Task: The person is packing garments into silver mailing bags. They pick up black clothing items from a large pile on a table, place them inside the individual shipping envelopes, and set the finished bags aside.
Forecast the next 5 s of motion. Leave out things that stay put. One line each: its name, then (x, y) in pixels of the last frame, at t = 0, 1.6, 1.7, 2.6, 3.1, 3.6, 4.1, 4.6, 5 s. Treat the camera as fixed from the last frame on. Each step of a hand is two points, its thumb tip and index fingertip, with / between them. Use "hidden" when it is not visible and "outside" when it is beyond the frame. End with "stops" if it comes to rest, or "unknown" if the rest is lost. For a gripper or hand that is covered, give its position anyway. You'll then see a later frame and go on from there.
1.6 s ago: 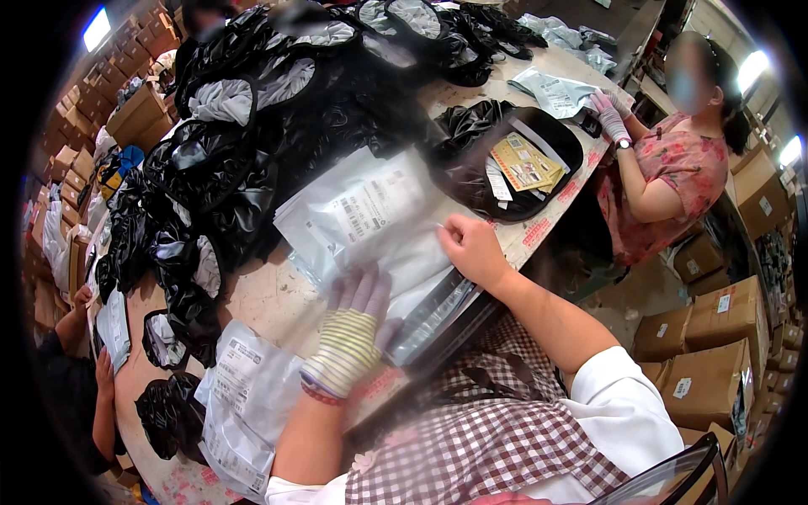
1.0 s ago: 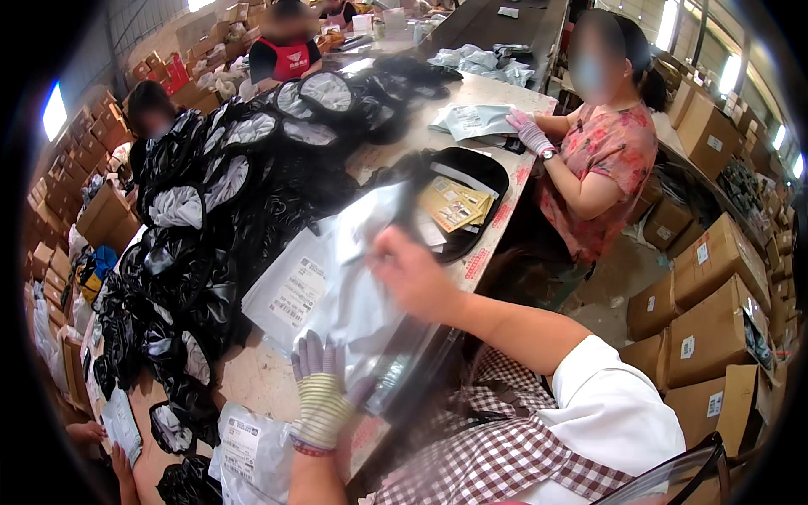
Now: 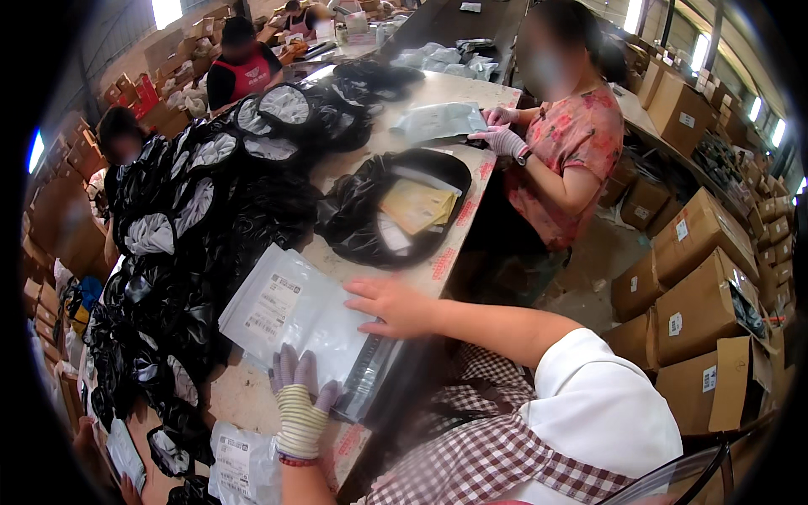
silver mailing bag: (307, 318) (359, 297) (361, 298) (301, 314) (291, 326) (270, 309) stops
black cap with gray lining: hidden hidden hidden hidden hidden (260, 219) (291, 333) (326, 316) (324, 325)
left hand: (331, 390)/(302, 357) (282, 474)/(265, 471) (282, 474)/(266, 472) (327, 381)/(288, 368) (323, 364)/(303, 345) (331, 356)/(311, 338) (284, 342)/(276, 326) (305, 354)/(282, 343) (301, 361)/(282, 337)
right hand: (361, 328)/(347, 302) (333, 323)/(313, 302) (336, 322)/(316, 302) (369, 325)/(343, 295) (317, 308)/(303, 301) (257, 211)/(263, 207) (325, 311)/(310, 313) (346, 338)/(324, 332) (342, 354)/(315, 334)

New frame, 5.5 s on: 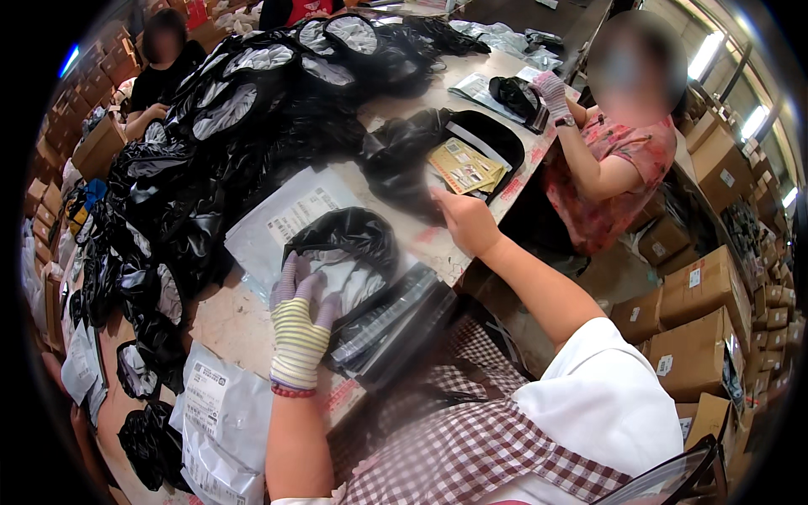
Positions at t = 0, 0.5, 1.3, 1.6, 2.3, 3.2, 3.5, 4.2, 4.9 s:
silver mailing bag: (303, 221) (303, 221) (303, 221) (303, 221) (303, 221) (322, 254) (318, 245) (315, 243) (329, 255)
black cap with gray lining: (341, 265) (341, 264) (349, 262) (335, 279) (346, 298) (416, 247) (374, 324) hidden hidden
yellow card with white tag: (465, 167) (459, 165) (459, 167) (340, 236) (327, 266) hidden hidden hidden hidden
left hand: (330, 300)/(318, 279) (331, 298)/(320, 278) (341, 297)/(328, 274) (320, 296)/(301, 270) (357, 312)/(359, 286) (354, 323)/(351, 308) (332, 305)/(328, 295) (344, 327)/(338, 321) (351, 330)/(339, 325)
right hand: (446, 209)/(432, 188) (474, 191)/(464, 178) (471, 180)/(473, 176) (360, 268)/(350, 254) (377, 349)/(367, 335) (426, 275)/(415, 242) (399, 350)/(368, 322) (334, 293)/(332, 282) (361, 312)/(359, 295)

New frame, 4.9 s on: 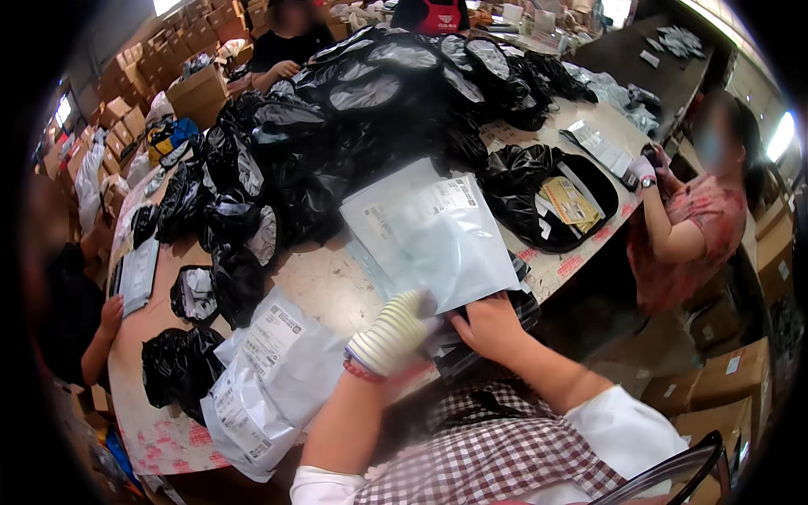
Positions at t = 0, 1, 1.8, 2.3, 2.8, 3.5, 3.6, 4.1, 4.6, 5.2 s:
silver mailing bag: (442, 246) (462, 258) (455, 240) (457, 229) (574, 71) hidden hidden hidden hidden hidden
black cap with gray lining: hidden hidden hidden hidden hidden (321, 188) (309, 174) (441, 262) (450, 251) (447, 264)
left hand: (437, 320)/(427, 312) (425, 317)/(427, 306) (429, 343)/(429, 299) (413, 280)/(403, 261) (421, 282)/(411, 258) (451, 290)/(440, 265) (446, 291)/(436, 268) (415, 251)/(404, 241) (419, 284)/(410, 267) (415, 276)/(409, 271)
right hand: (451, 306)/(452, 291) (592, 328)/(592, 325) (517, 255)/(520, 266) (494, 242)/(497, 228) (606, 76)/(596, 81) (363, 194)/(351, 181) (347, 171)/(336, 154) (450, 230)/(430, 213) (438, 282)/(441, 251) (549, 216)/(545, 204)

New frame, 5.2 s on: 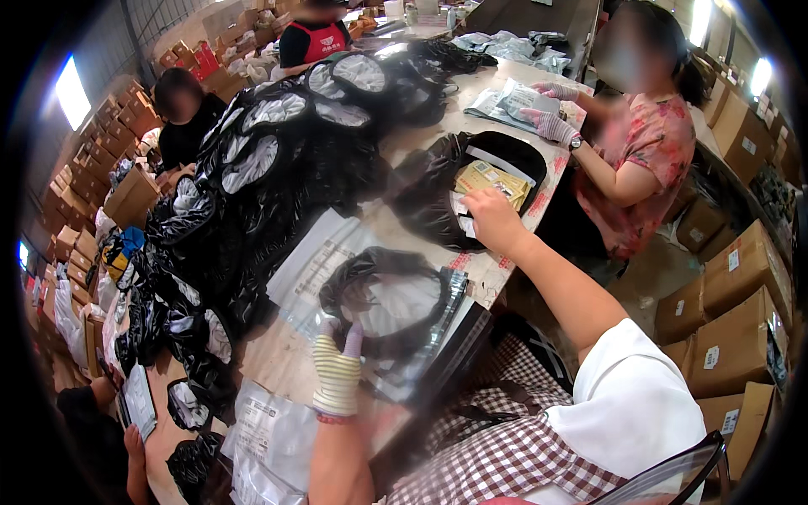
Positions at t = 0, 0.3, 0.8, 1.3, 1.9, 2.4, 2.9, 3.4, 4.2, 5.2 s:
silver mailing bag: (326, 268) (326, 268) (326, 268) (326, 268) (326, 268) (326, 268) (326, 268) (326, 268) (350, 286) (355, 281)
black cap with gray lining: (385, 300) (383, 302) (384, 301) (386, 301) (385, 300) (377, 331) (364, 309) (366, 308) (403, 334) hidden
yellow card with white tag: (490, 184) (490, 184) (490, 184) (488, 183) (486, 185) (376, 290) (378, 290) hidden hidden hidden
left hand: (356, 327)/(350, 324) (353, 330)/(348, 327) (355, 328)/(349, 321) (355, 327)/(349, 321) (358, 326)/(349, 325) (352, 331)/(346, 328) (395, 335)/(392, 313) (354, 327)/(342, 312) (361, 332)/(359, 329) (386, 363)/(376, 359)
right hand: (471, 210)/(462, 199) (466, 218)/(464, 212) (472, 219)/(468, 206) (513, 204)/(503, 192) (500, 207)/(502, 207) (411, 323)/(406, 315) (398, 350)/(388, 324) (392, 343)/(371, 304) (433, 365)/(412, 347) (344, 284)/(355, 276)

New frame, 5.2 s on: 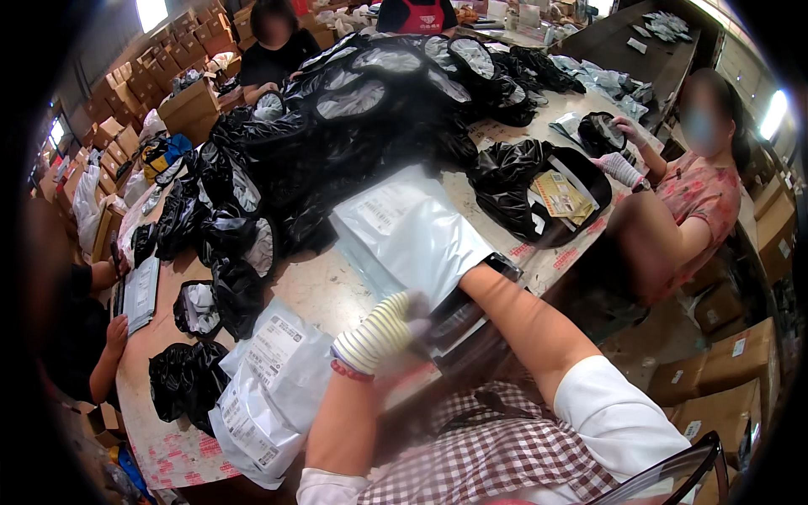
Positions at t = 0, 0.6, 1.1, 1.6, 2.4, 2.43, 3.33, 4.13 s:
silver mailing bag: (419, 240) (432, 248) (430, 251) (440, 254) (431, 249) (431, 249) (471, 226) hidden
thin adhesive backing strip: hidden hidden (435, 347) (609, 314) hidden hidden hidden hidden
left hand: (427, 324)/(419, 318) (416, 328)/(413, 319) (410, 315)/(409, 312) (420, 317)/(425, 305) (408, 348)/(418, 303) (410, 347)/(418, 304) (391, 282)/(385, 276) (401, 279)/(398, 273)
right hand: (409, 240)/(420, 236) (444, 324)/(441, 302) (432, 346)/(438, 341) (605, 311)/(607, 306) (493, 270)/(493, 272) (489, 259)/(495, 268) (485, 154)/(483, 168) (449, 298)/(438, 277)

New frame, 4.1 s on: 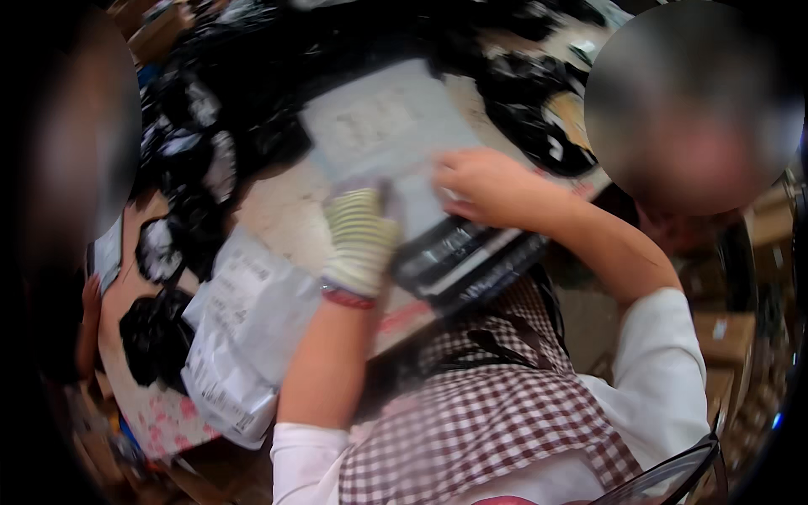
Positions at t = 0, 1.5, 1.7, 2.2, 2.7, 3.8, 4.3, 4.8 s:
black cap with gray lining: hidden (429, 196) (415, 193) (449, 185) (443, 183) (439, 180) (426, 180) (425, 178)
left hand: (390, 193)/(385, 186) (370, 170)/(388, 163) (389, 195)/(369, 178) (388, 206)/(380, 185) (398, 212)/(392, 185) (389, 212)/(380, 189) (372, 215)/(365, 192) (373, 214)/(364, 195)
right hand: (448, 220)/(436, 193) (431, 220)/(414, 211) (431, 255)/(421, 240) (468, 187)/(456, 164) (667, 417)/(611, 441) (459, 389)/(426, 386) (522, 288)/(507, 283) (528, 296)/(536, 286)

